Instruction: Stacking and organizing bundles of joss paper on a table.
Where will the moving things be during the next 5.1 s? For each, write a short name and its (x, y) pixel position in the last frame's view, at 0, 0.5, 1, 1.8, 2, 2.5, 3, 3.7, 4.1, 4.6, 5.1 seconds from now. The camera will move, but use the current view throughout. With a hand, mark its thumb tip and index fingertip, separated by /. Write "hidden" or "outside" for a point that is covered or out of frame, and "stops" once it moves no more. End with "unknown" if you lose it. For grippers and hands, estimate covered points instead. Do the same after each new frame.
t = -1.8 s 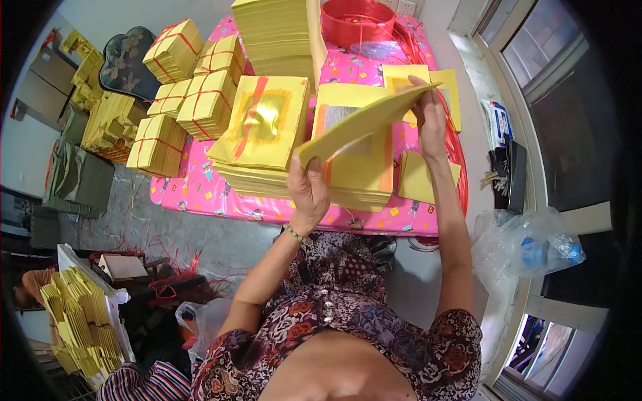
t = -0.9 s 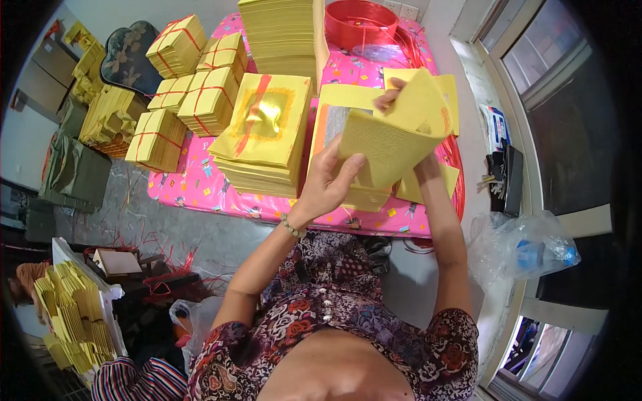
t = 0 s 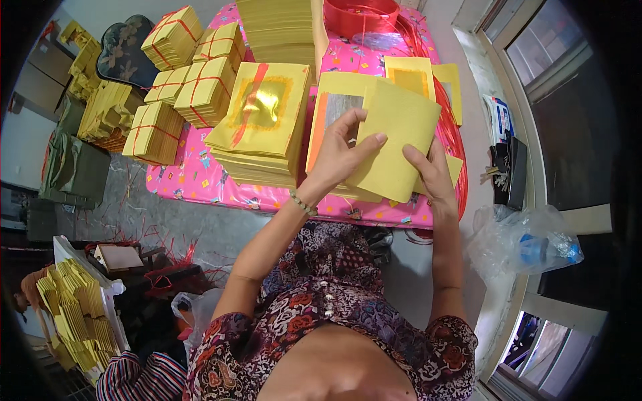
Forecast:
yellow joss paper sheaf: (397, 138) (395, 142) (397, 143) (413, 156) (414, 159) (422, 173) (438, 198) (451, 197) (441, 222) (453, 200) (430, 169)
left hand: (383, 136)/(378, 119) (384, 126)/(387, 111) (388, 134)/(385, 117) (394, 156)/(387, 130) (395, 155)/(386, 133) (398, 162)/(390, 142) (416, 174)/(415, 159) (431, 175)/(424, 164) (422, 204)/(418, 188) (427, 220)/(445, 198) (405, 232)/(422, 210)
right hand: (416, 137)/(404, 120) (402, 145)/(402, 124) (400, 151)/(407, 128) (404, 171)/(414, 143) (418, 163)/(417, 145) (443, 153)/(434, 144) (447, 187)/(439, 184) (434, 218)/(425, 212) (438, 223)/(435, 211) (446, 215)/(445, 206) (444, 182)/(442, 179)

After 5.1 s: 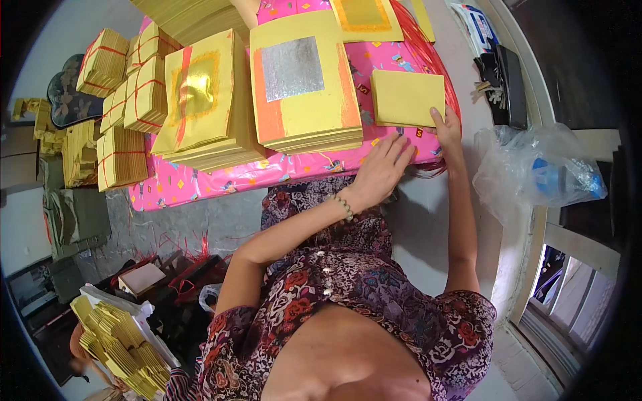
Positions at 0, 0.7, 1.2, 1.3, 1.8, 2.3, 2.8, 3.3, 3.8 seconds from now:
yellow joss paper sheaf: (408, 98) (403, 99) (401, 100) (395, 100) stops
left hand: (400, 172)/(413, 145) (403, 164)/(405, 129) (408, 160)/(403, 125) (408, 161)/(401, 126) (412, 162)/(402, 125) (357, 154)/(362, 132) (334, 129)/(332, 111) (334, 125)/(330, 114) (332, 122)/(330, 113)
right hand: (432, 107)/(429, 104) (432, 109)/(432, 105) (430, 112)/(436, 104) (429, 110)/(441, 97) (418, 116)/(422, 94) (386, 118)/(382, 96) (367, 123)/(362, 111) (363, 119)/(365, 112) (362, 116)/(363, 110)

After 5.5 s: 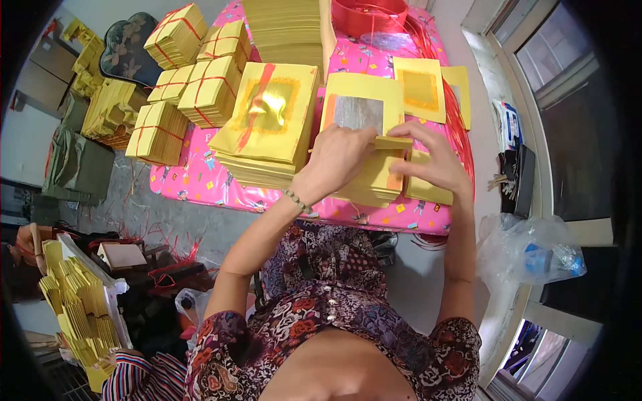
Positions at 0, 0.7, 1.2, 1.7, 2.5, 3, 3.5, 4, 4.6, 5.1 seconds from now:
yellow joss paper sheaf with silver foil: (365, 120) (367, 95) (367, 96) (368, 96) (362, 98) (364, 98) stops
left hand: (365, 150)/(367, 141) (393, 142)/(385, 101) (392, 137)/(383, 98) (391, 137)/(384, 98) (381, 137)/(381, 104) stops
right hand: (396, 155)/(391, 134) (391, 90)/(392, 90) (367, 74)/(366, 66) (365, 76)/(363, 72) (362, 76)/(353, 74) (364, 79)/(355, 74) (367, 79)/(358, 74) (369, 80)/(360, 75) (384, 113)/(384, 91) (386, 145)/(393, 108)

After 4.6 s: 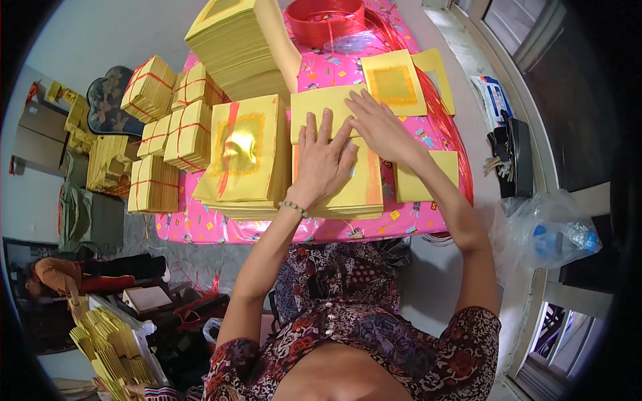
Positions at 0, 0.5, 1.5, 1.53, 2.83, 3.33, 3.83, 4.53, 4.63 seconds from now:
yellow joss paper sheaf with silver foil: (329, 112) (330, 112) (331, 111) (331, 112) (424, 138) (426, 171) stops
left hand: (352, 148)/(349, 119) (353, 150)/(351, 117) (346, 151)/(336, 117) unknown
right hand: (353, 124)/(349, 100) (360, 156)/(360, 116) (363, 159)/(351, 129) (363, 158)/(351, 128) (452, 144)/(445, 135) (451, 170)/(446, 163) (447, 169)/(446, 166) (446, 174)/(455, 163) (446, 173)/(456, 160)

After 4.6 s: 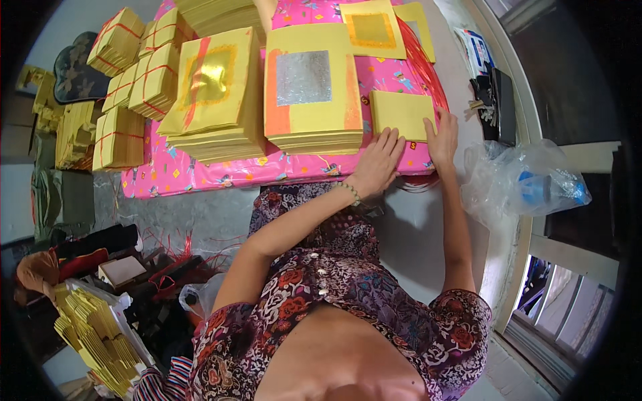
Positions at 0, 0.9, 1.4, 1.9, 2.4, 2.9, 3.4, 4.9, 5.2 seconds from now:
yellow joss paper sheaf with silver foil: (310, 81) (310, 81) (306, 84) (300, 79) (297, 57) (306, 43) (313, 46) stops
left hand: (396, 172)/(401, 137) (328, 129)/(326, 113) (327, 125)/(325, 116) (327, 122)/(324, 115) (328, 108)/(331, 82) (343, 88)/(333, 47) unknown
right hand: (427, 118)/(437, 107) (361, 124)/(362, 115) (359, 115)/(360, 114) (359, 119)/(362, 111) (350, 74)/(355, 66) (334, 27)/(342, 27) (309, 22)/(307, 19) (307, 32)/(298, 29) (310, 32)/(300, 30)

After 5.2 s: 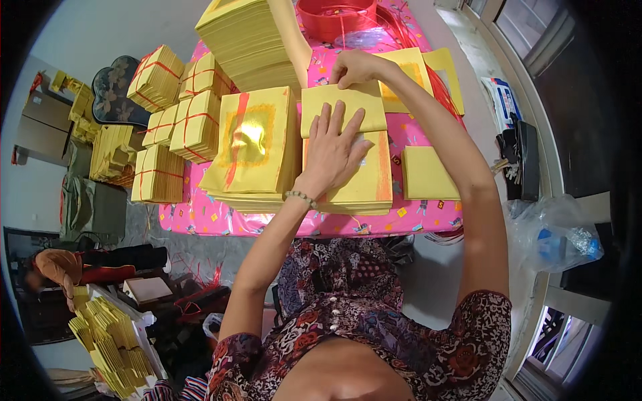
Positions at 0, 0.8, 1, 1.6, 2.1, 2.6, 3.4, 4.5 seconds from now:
yellow joss paper sheaf with silver foil: (343, 108) (342, 108) (343, 109) (344, 107) (344, 105) (340, 94) (448, 155) (435, 166)
right hand: (342, 88)/(333, 85) (365, 159)/(369, 113) (366, 167)/(367, 118) unknown

